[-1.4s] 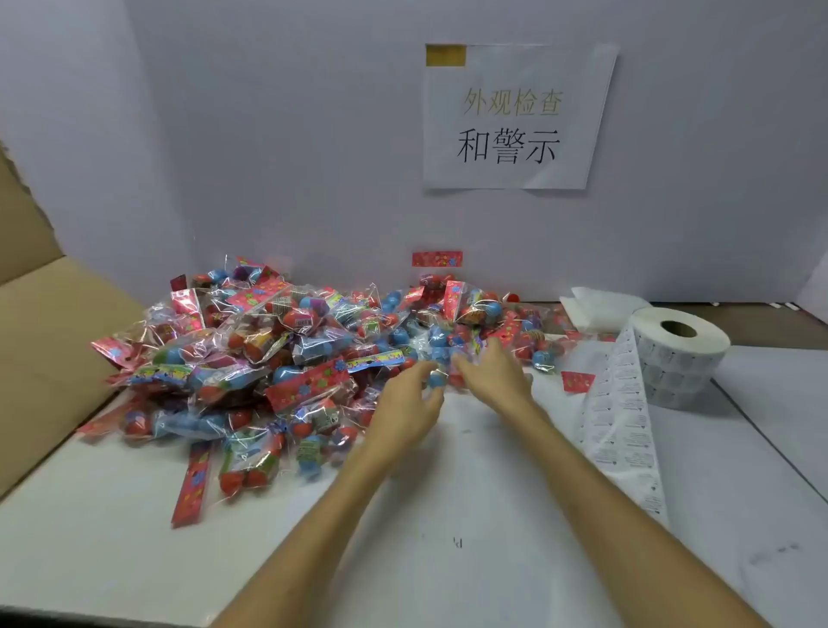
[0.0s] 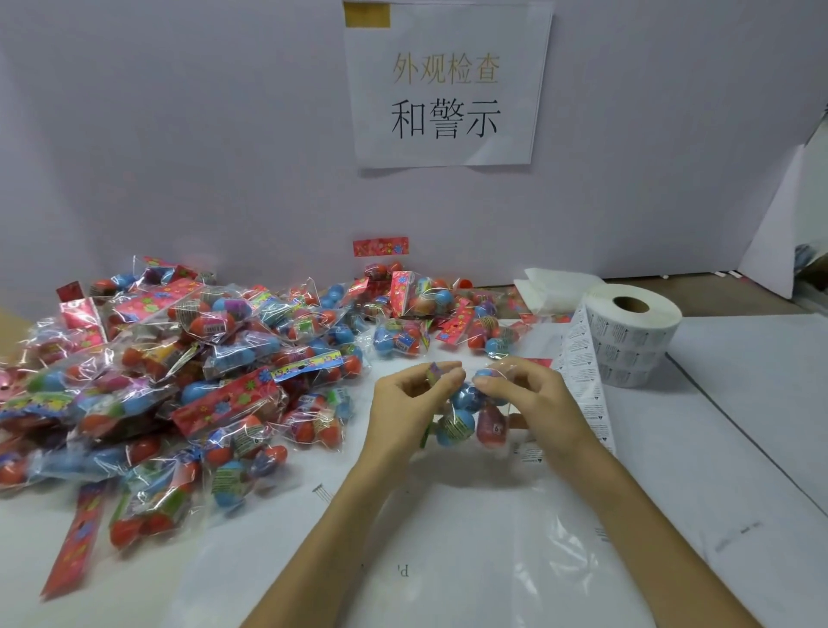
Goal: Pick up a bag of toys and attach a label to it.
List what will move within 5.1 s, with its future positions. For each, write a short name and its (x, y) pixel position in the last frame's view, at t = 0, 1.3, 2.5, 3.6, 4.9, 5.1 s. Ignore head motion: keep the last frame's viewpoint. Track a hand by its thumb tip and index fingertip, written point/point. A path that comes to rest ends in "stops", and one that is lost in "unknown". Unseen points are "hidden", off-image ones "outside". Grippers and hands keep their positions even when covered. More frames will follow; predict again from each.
toy bag with blue and yellow header: (466, 408) (465, 356) (434, 370) stops
strip of label backing paper: (580, 401) (580, 401) (531, 399) (506, 392) (554, 371) (554, 371)
left hand: (460, 367)/(466, 371) (449, 380)/(438, 368) (496, 383)/(454, 356) (492, 416)/(506, 390) (484, 382)/(497, 382) (471, 381)/(481, 374)
right hand: (474, 379)/(476, 384) (479, 379)/(489, 346) (528, 367)/(531, 344) (493, 390)/(503, 381) (481, 386)/(479, 346) (472, 397)/(473, 354)

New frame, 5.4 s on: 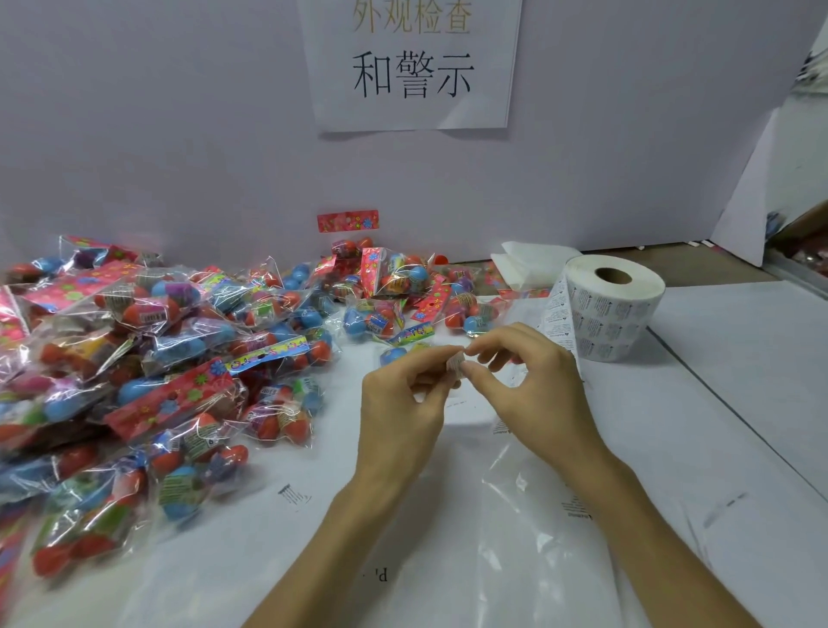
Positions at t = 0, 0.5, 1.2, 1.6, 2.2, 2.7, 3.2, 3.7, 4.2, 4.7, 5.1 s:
toy bag with blue and yellow header: (406, 350) (406, 350) (396, 337) (377, 321) (377, 321) (378, 320) (374, 323) (366, 330) (404, 337) (402, 341) (376, 345)
small white warning label: (455, 364) (469, 305) (466, 288) (421, 336) (421, 335) (420, 332) (413, 340) (406, 347) (438, 363) (431, 362) (401, 391)
left hand: (447, 378)/(466, 346) (381, 365)/(355, 345) (413, 347)/(410, 339) (400, 340)/(400, 336) (405, 336)/(404, 327) (408, 345)/(399, 328) (401, 345)/(392, 331) (391, 346)/(379, 331) (425, 344)/(416, 334) (417, 343)/(414, 341) (393, 347)/(396, 349)
right hand: (461, 365)/(467, 358) (447, 363)/(458, 317) (458, 337)/(464, 299) (442, 345)/(419, 349) (440, 350)/(411, 349) (439, 352)/(411, 347) (433, 358)/(405, 351) (424, 376)/(400, 359) (445, 348)/(450, 353) (438, 356)/(443, 358) (412, 388)/(416, 389)

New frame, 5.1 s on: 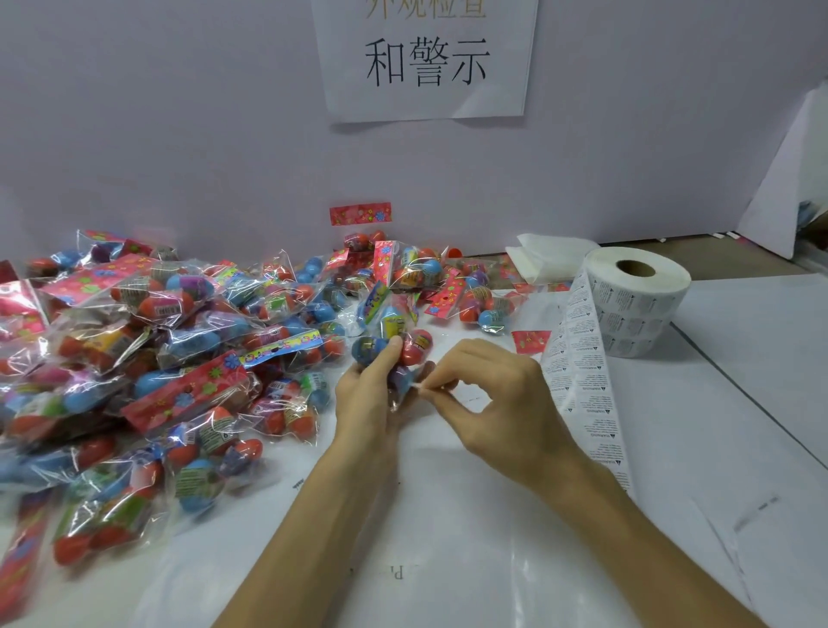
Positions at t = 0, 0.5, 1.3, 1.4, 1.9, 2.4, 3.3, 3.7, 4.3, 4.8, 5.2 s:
toy bag with blue and yellow header: (391, 339) (418, 335) (420, 336) (415, 331) (432, 326) (429, 326) (435, 326) (437, 324) (463, 359) (466, 374) (455, 372)
small white warning label: (417, 386) (446, 353) (446, 353) (445, 350) (455, 348) (452, 353) (457, 351) (463, 350) (478, 396) (483, 414) (473, 403)
left hand: (407, 341)/(410, 344) (428, 339)/(426, 338) (432, 335)/(425, 329) (431, 332)/(427, 330) (452, 339)/(442, 329) (443, 340)/(444, 331) (460, 347)/(451, 332) (455, 373)/(450, 341) (464, 364)/(464, 354) (460, 353)/(469, 357) (426, 349)/(449, 346)
right hand: (427, 383)/(432, 384) (445, 354)/(460, 350) (443, 352)/(480, 308) (454, 338)/(480, 314) (459, 341)/(469, 347) (458, 337)/(468, 351) (463, 336)/(475, 351) (475, 328)/(478, 348) (483, 321)/(479, 317) (475, 340)/(475, 335) (460, 340)/(461, 338)

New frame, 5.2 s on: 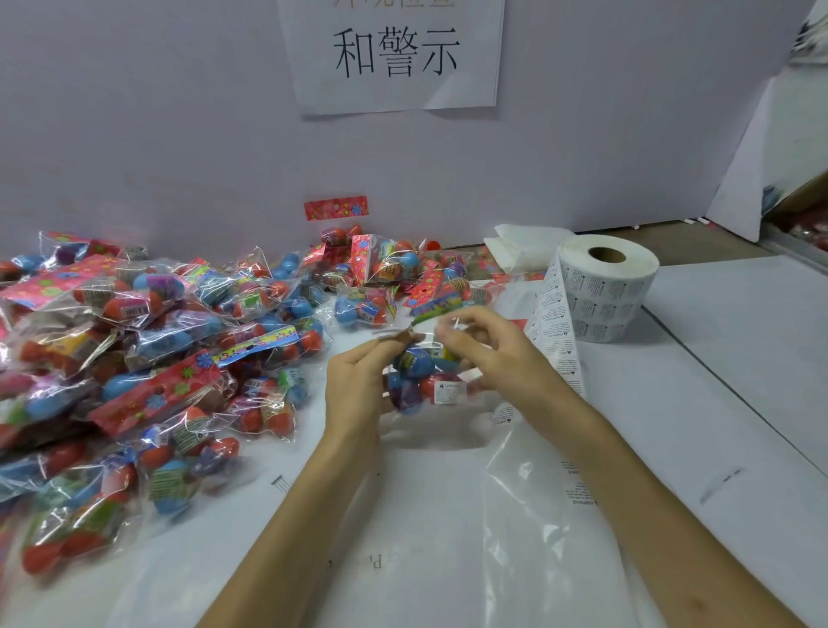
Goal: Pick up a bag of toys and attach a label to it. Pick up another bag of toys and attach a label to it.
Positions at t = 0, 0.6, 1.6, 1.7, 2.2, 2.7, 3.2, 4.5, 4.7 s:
toy bag with blue and yellow header: (431, 363) (406, 352) (401, 347) (407, 348) (438, 355) hidden hidden hidden hidden
toy bag with red header: (458, 291) (458, 291) (458, 291) (458, 291) (458, 291) (458, 291) (458, 291) (452, 323) (446, 339)
small white warning label: (449, 392) (432, 368) (426, 366) (429, 375) (437, 403) hidden hidden hidden hidden
left hand: (401, 341)/(423, 336) (387, 328)/(401, 333) (378, 327)/(397, 332) (383, 328)/(400, 331) (398, 316)/(421, 333) unknown
right hand: (434, 330)/(436, 329) (433, 359)/(415, 358) (437, 346)/(415, 353) (434, 340)/(422, 337) (463, 330)/(466, 332) unknown

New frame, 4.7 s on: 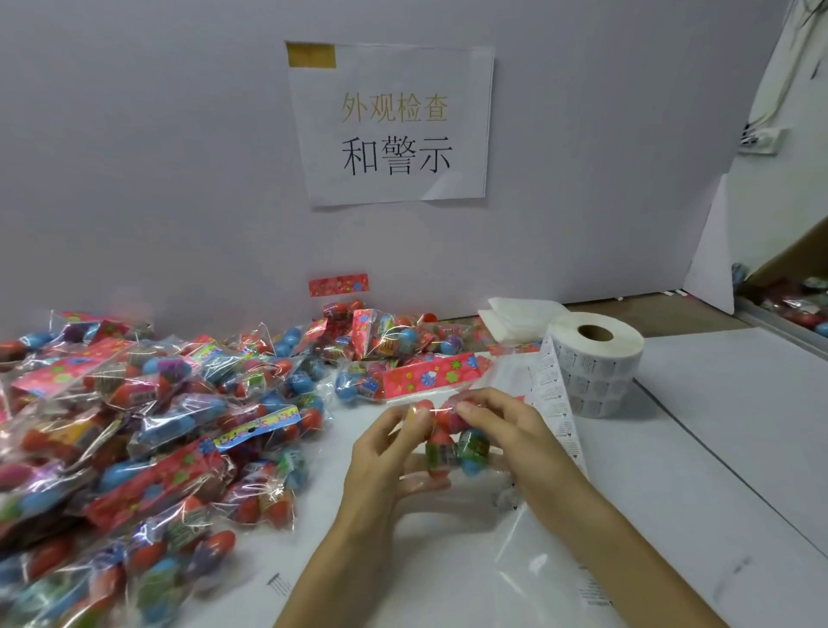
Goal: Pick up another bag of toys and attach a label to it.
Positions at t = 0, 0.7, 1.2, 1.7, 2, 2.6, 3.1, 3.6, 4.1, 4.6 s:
toy bag with red header: (448, 421) (430, 428) (413, 429) (419, 428) (428, 425) (401, 399) (410, 420) (437, 426) (421, 465) (438, 446)
left hand: (434, 409)/(438, 411) (438, 458)/(427, 414) (431, 452)/(411, 420) (453, 450)/(437, 420) (474, 472)/(451, 421) (433, 428)/(422, 408) (431, 431)/(419, 413) (448, 435)/(435, 419) (428, 433)/(416, 422) (404, 405)/(400, 401)
right hand: (457, 403)/(448, 405) (441, 419)/(433, 415) (433, 433)/(437, 417) (446, 433)/(453, 443) (443, 421)/(460, 441) (440, 451)/(429, 409) (433, 439)/(453, 415) (457, 452)/(454, 426) (426, 438)/(441, 449) (452, 426)/(461, 430)

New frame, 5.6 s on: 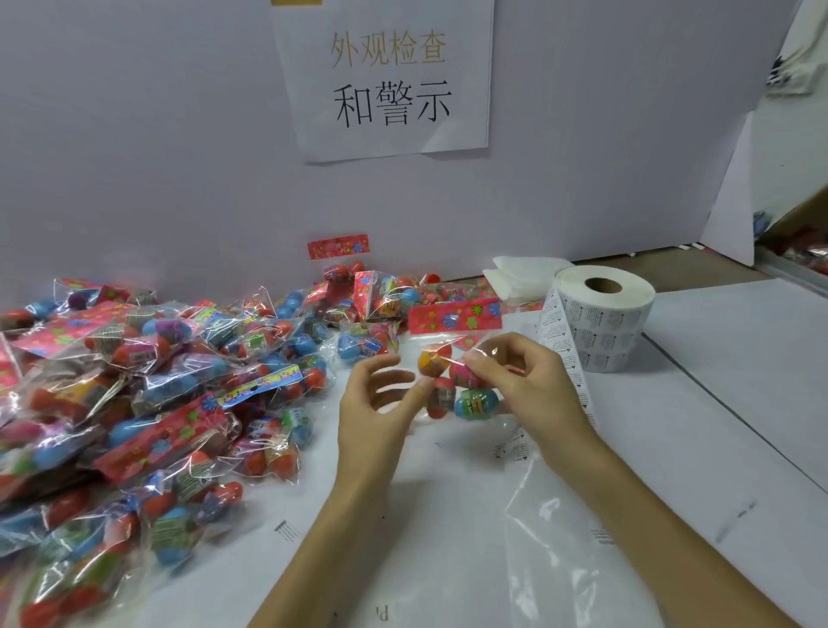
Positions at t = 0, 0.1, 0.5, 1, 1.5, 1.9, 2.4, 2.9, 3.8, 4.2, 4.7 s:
toy bag with red header: (455, 365) (459, 356) (416, 351) (430, 351) (401, 353) (418, 368) (392, 379) stops
strip of label backing paper: (565, 369) (565, 369) (565, 369) (565, 369) (565, 369) (565, 369) (537, 421) (489, 421) (471, 416) (451, 410) (465, 401)
small white warning label: hidden hidden hidden hidden hidden hidden hidden hidden (472, 382) (457, 374) (468, 360)
left hand: (429, 373)/(406, 356) (440, 368)/(420, 356) (408, 366)/(407, 358) (422, 369)/(413, 355) (414, 367)/(421, 355) (410, 368)/(440, 368) (402, 377)/(360, 344) (413, 364)/(383, 345) (460, 407)/(474, 391) (448, 388)/(459, 374) (462, 404)/(467, 383)
right hand: (464, 350)/(471, 352) (461, 349)/(471, 345) (466, 354)/(468, 332) (461, 359)/(457, 346) (448, 375)/(435, 351) (452, 359)/(451, 361) (526, 353)/(554, 304) (481, 364)/(467, 368) (479, 365)/(475, 330) (445, 397)/(452, 368) (469, 369)/(472, 372)

